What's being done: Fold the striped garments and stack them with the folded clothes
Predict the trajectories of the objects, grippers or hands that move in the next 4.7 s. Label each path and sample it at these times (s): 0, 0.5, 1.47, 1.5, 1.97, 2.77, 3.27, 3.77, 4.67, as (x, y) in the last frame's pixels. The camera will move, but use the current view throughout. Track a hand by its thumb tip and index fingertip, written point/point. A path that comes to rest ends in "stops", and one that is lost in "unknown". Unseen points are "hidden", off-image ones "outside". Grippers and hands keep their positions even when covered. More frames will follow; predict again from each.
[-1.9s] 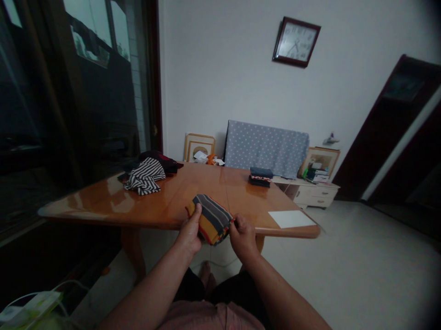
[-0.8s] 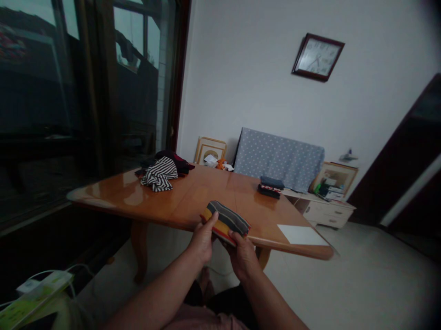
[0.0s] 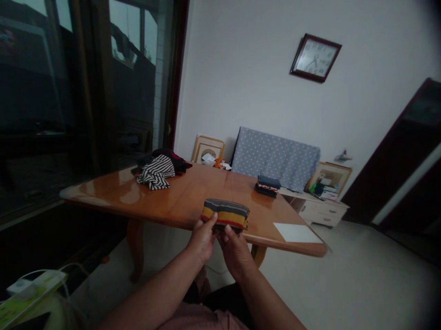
folded yellow, grey and red striped garment: (226, 214) (239, 217) (239, 225) (239, 226) (237, 226) (237, 225) (236, 224) (234, 223) (230, 226)
left hand: (219, 213)/(218, 212) (234, 224)/(229, 217) (223, 214)/(223, 208) (223, 214)/(223, 208) (219, 211)/(226, 214) (226, 214)/(231, 216) (225, 211)/(229, 215) (225, 211)/(225, 213) (226, 213)/(222, 213)
right hand: (227, 229)/(227, 216) (244, 222)/(244, 217) (245, 231)/(244, 221) (245, 231)/(244, 221) (241, 230)/(246, 218) (240, 230)/(242, 220) (240, 230)/(243, 220) (239, 232)/(241, 222) (253, 220)/(245, 220)

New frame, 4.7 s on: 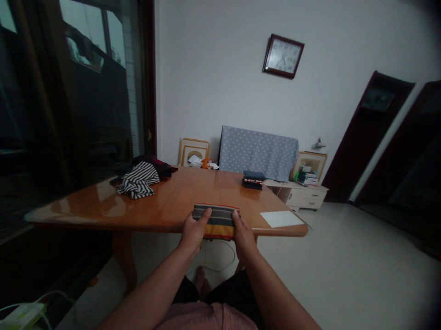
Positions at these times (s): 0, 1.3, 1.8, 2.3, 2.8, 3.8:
folded yellow, grey and red striped garment: (216, 222) (218, 227) (220, 233) (228, 254) (230, 243) (220, 262)
left hand: (210, 210)/(208, 211) (202, 212)/(208, 217) (210, 211)/(209, 215) (235, 234)/(224, 229) (208, 207)/(233, 219) (230, 257)/(238, 246)
right hand: (237, 213)/(230, 215) (238, 220)/(232, 226) (246, 224)/(242, 219) (225, 252)/(222, 240) (234, 236)/(228, 225) (232, 258)/(223, 243)

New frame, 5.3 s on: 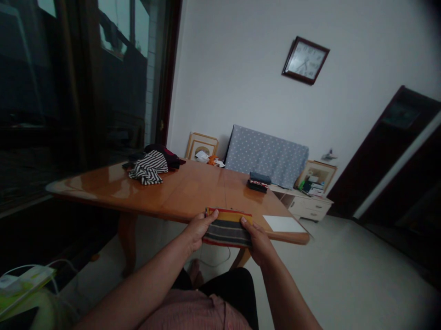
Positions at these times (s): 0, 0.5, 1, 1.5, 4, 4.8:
folded yellow, grey and red striped garment: (228, 228) (232, 219) (234, 215) (239, 207) (263, 188) (260, 188)
left hand: (219, 211)/(223, 215) (217, 199)/(224, 210) (231, 199)/(233, 207) (231, 199)/(232, 195) (262, 188)/(264, 185) (261, 190)/(260, 187)
right hand: (244, 220)/(238, 222) (245, 215)/(241, 217) (246, 210)/(242, 212) (251, 204)/(246, 200) (266, 187)/(267, 190) (262, 190)/(260, 188)

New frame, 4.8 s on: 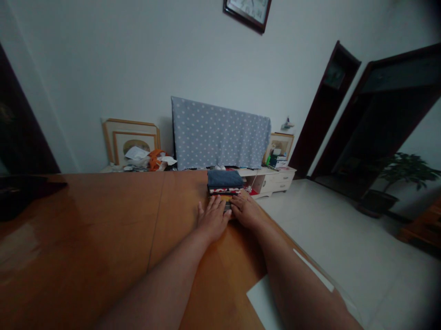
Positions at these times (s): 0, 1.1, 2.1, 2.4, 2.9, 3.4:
left hand: (230, 212)/(226, 202) (224, 206)/(221, 198) (218, 199)/(219, 203) (214, 198)/(216, 201) (221, 206)/(215, 210) (212, 209)/(211, 210)
right hand: (232, 207)/(227, 202) (263, 195)/(257, 196) unknown

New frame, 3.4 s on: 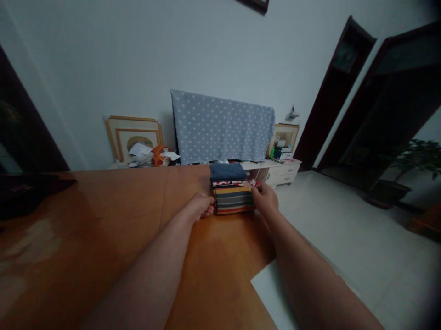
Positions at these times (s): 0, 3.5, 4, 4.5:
left hand: (215, 202)/(214, 203) (213, 200)/(215, 202) (210, 195)/(213, 197) (209, 193)/(210, 194)

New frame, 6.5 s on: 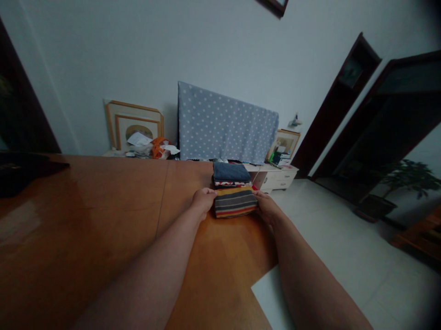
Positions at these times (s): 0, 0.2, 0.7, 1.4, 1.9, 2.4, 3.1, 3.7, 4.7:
left hand: (218, 193)/(216, 196) (214, 192)/(214, 192) (215, 191)/(215, 189) (210, 187)/(214, 191) (230, 202)/(234, 199) unknown
right hand: (249, 196)/(251, 197) (251, 195)/(254, 198) (254, 194)/(255, 197) (238, 200)/(236, 192) (238, 200)/(236, 191) (239, 199)/(237, 192) (238, 199)/(235, 191) (256, 190)/(252, 195) (239, 200)/(239, 190)

